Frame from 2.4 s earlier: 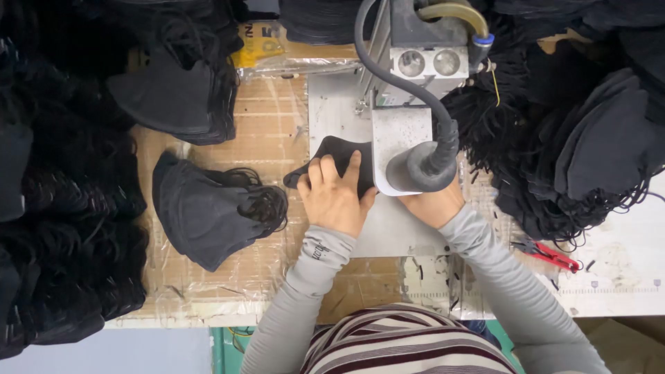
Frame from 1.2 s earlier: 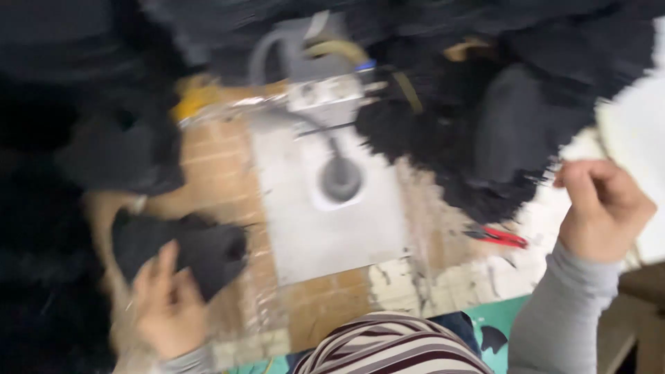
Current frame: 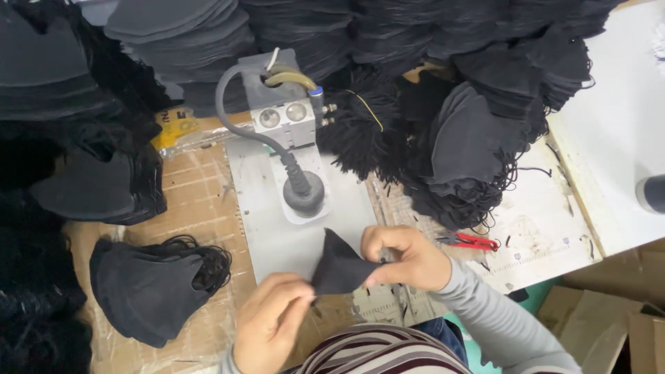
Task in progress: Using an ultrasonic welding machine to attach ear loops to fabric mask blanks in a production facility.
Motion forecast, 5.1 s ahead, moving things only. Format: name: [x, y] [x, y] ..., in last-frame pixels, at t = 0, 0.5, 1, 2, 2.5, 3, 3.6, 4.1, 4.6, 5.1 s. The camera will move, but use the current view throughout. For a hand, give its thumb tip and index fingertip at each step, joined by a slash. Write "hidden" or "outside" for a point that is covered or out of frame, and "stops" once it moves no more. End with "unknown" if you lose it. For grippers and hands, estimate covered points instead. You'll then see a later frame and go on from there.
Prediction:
black fabric mask: [341, 268] [310, 254] [288, 239] [287, 231] [276, 215] [275, 212] [270, 209] [252, 262] [147, 290] [153, 294]
black fabric mask: [468, 143] [468, 143] [468, 143] [468, 143] [468, 143] [468, 143] [468, 143] [468, 143] [496, 135] [346, 284]
black elastic ear loop: hidden hidden [370, 213] [349, 220] [340, 224] hidden hidden [308, 260] [208, 270] hidden
left hand: [310, 299]/[306, 292] [311, 286]/[302, 258] [308, 252]/[301, 223] [312, 247]/[297, 216] [302, 232]/[285, 203] [300, 230]/[283, 200] [300, 226]/[279, 197] [229, 278]/[222, 250] [152, 308]/[107, 295] [318, 314]/[314, 306]
right hand: [369, 287]/[380, 266] [407, 177]/[406, 176] [368, 193]/[364, 194] [325, 208]/[326, 196] [346, 227]/[332, 224] [336, 211]/[336, 199] [329, 206]/[329, 194] [450, 188]/[457, 156] [498, 181]/[498, 174] [376, 290]/[380, 275]

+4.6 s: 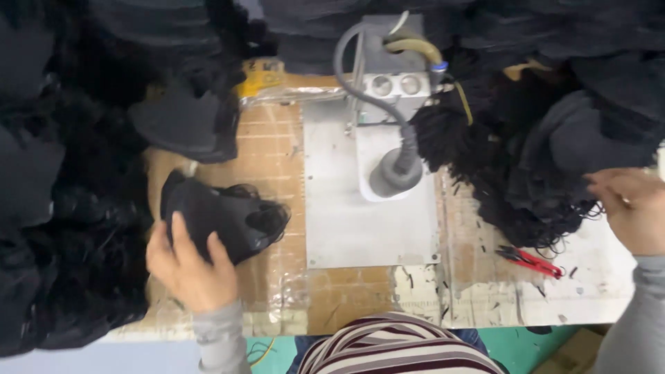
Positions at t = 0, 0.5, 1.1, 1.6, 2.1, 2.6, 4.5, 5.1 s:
black fabric mask: [597, 145] [416, 261] [355, 223] [345, 211] [345, 205] [338, 186] [225, 224] [218, 229]
black fabric mask: hidden [587, 154] [587, 154] [587, 154] [587, 154] [587, 154] hidden [404, 273]
black elastic ear loop: hidden hidden [459, 142] [439, 165] [420, 187] [403, 208] hidden hidden
left hand: [215, 238]/[181, 215] [377, 283]/[376, 275] [371, 239]/[354, 226] [371, 235]/[357, 200] [373, 229]/[359, 193] [366, 212]/[351, 175] [225, 238]/[200, 217] [405, 298]/[394, 272]
right hand: [585, 196]/[587, 188] [443, 274]/[450, 260] [462, 136]/[461, 130] [390, 202]/[391, 195] [380, 196]/[386, 181] [421, 218]/[409, 214] unknown

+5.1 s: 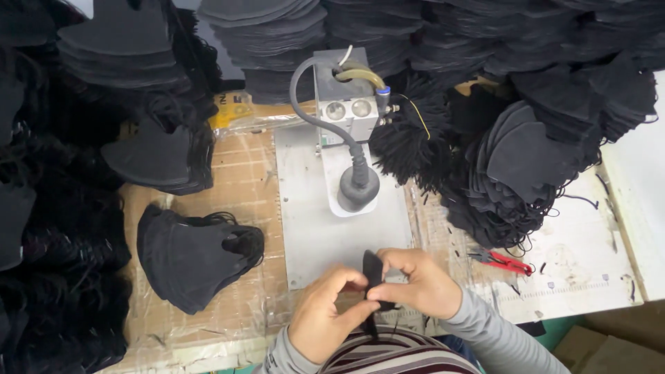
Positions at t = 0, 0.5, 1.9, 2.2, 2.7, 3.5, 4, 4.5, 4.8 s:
black fabric mask: [372, 283] [365, 288] [311, 222] [310, 221] [302, 208] [304, 202] [303, 199] [301, 206] [322, 233]
black elastic ear loop: hidden hidden hidden hidden [370, 224] hidden hidden hidden [352, 252]
left hand: [374, 306]/[362, 282] [365, 303]/[357, 284] [347, 249]/[338, 217] [344, 247]/[335, 215] [338, 232]/[327, 201] [337, 224]/[324, 192] [337, 224]/[325, 190] [334, 219]/[321, 193] [313, 242]/[307, 213]
right hand: [373, 293]/[380, 286] [374, 293]/[381, 282] [359, 215]/[361, 201] [357, 211]/[360, 200] [382, 232]/[372, 228] [363, 213]/[363, 201] [462, 281]/[457, 273] [539, 262]/[529, 257] [518, 200]/[540, 175]

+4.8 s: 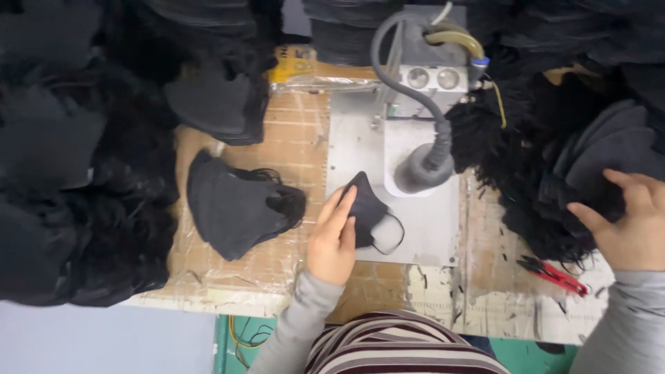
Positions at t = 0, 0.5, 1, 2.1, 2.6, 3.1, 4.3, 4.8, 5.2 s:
black fabric mask: [362, 210] [215, 210] [233, 210] stops
black fabric mask: [615, 161] [608, 160] [529, 219] [386, 227] [353, 197] [352, 197] [346, 180] [345, 176] [344, 174]
left hand: [350, 218]/[348, 187] [225, 234]/[204, 207] [376, 263]/[370, 229] [389, 255]/[382, 227] [382, 226]/[382, 197] [382, 225]/[378, 196] [378, 205]/[372, 172] [377, 201]/[370, 168] [376, 199]/[371, 167]
right hand: [580, 206]/[615, 183] [574, 195]/[597, 169] [522, 247]/[528, 242] [455, 139]/[452, 131] [420, 199]/[420, 190] [399, 194]/[401, 181] [413, 202]/[413, 191] [413, 200]/[407, 184] [414, 198]/[407, 184]

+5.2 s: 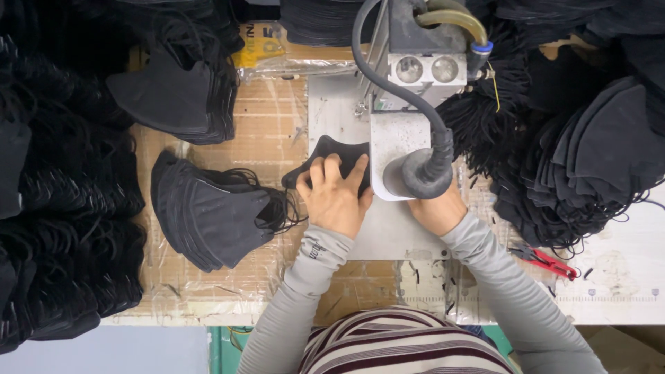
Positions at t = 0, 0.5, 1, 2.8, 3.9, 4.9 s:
black fabric mask: [336, 165] [335, 165] [336, 164] [212, 223] stops
black fabric mask: [617, 135] [617, 135] [617, 135] [518, 193] [358, 217] [349, 194]
left hand: [371, 191]/[365, 157] [371, 190]/[364, 157] [370, 188]/[363, 155] [383, 290]/[369, 256] [377, 245]/[367, 209] [382, 220]/[375, 185]
right hand: [411, 187]/[404, 172] [405, 187]/[404, 173] [410, 188]/[403, 174] [503, 256]/[509, 242] [470, 149]/[467, 139] [397, 185]/[402, 174]

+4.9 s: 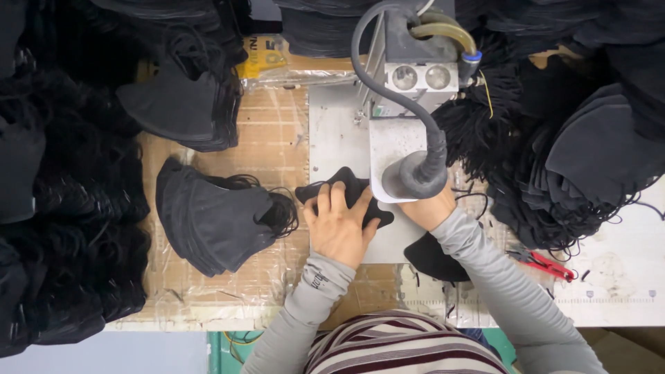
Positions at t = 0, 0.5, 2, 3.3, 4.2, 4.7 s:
black fabric mask: [345, 197] [336, 182] [349, 231] [237, 254] [231, 222] [231, 222]
black fabric mask: [439, 258] [439, 258] [439, 258] [439, 258] [475, 274] [433, 260]
black elastic ear loop: hidden [407, 213] [353, 252] [317, 238] hidden hidden
left hand: [377, 222]/[369, 187] [373, 209]/[362, 172] [327, 253]/[338, 223] [209, 262]/[195, 241] [441, 273]/[447, 258] [416, 254]/[403, 230]
right hand: [392, 188]/[396, 177] [419, 218]/[409, 210] [419, 251]/[421, 223] [357, 228]/[334, 210] [481, 282]/[480, 271] [453, 269]/[446, 263]

